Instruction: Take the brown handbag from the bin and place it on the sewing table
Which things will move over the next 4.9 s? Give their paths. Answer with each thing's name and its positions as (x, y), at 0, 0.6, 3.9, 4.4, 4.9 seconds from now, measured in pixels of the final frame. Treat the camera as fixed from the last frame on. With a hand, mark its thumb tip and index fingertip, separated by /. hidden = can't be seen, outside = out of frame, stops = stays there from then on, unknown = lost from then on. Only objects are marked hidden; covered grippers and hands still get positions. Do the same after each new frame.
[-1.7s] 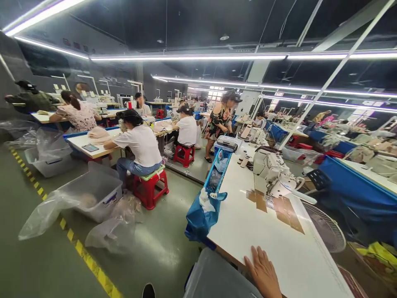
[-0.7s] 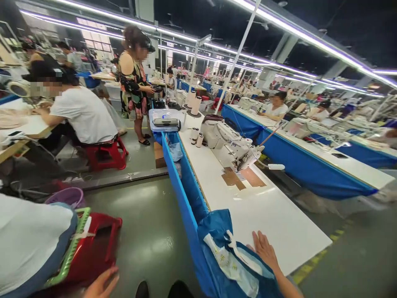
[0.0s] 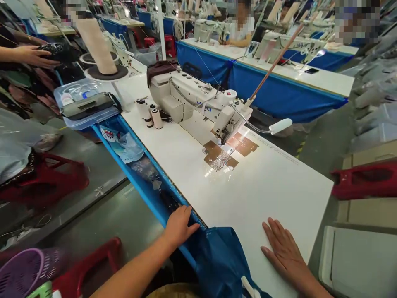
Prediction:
left hand: (197, 224)/(193, 209) (203, 232)/(199, 229) unknown
right hand: (264, 247)/(264, 225) (265, 250)/(265, 225) (172, 219)/(175, 217) (171, 219)/(177, 216) (191, 218)/(197, 220)

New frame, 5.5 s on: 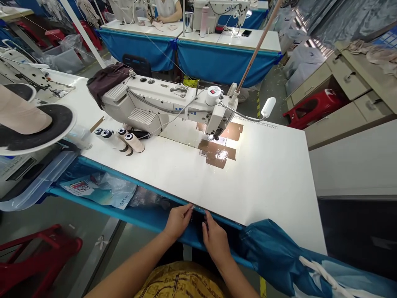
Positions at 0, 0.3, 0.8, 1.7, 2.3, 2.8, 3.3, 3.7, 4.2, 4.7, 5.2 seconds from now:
brown patterned handbag: hidden hidden hidden hidden (185, 218) (134, 185) (166, 163) (177, 181) (190, 186) (176, 170) (145, 165)
left hand: (191, 209)/(194, 204) (192, 211)/(198, 208) (168, 206)/(168, 209) (134, 226)/(142, 227) (133, 219)/(145, 217) (178, 225)/(185, 205) (164, 210)/(166, 197) (143, 185)/(156, 181) (164, 179)/(179, 184) (154, 193)/(160, 202) unknown
right hand: (205, 222)/(204, 210) (196, 217)/(193, 205) (193, 235)/(188, 224) unknown

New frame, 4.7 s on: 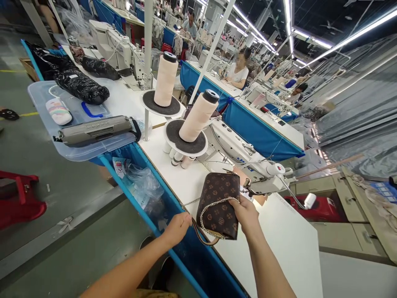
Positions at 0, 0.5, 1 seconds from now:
brown patterned handbag: (218, 205) (196, 185) (196, 180)
right hand: (229, 197)/(226, 193) (207, 193)/(204, 185) (208, 217)/(203, 205)

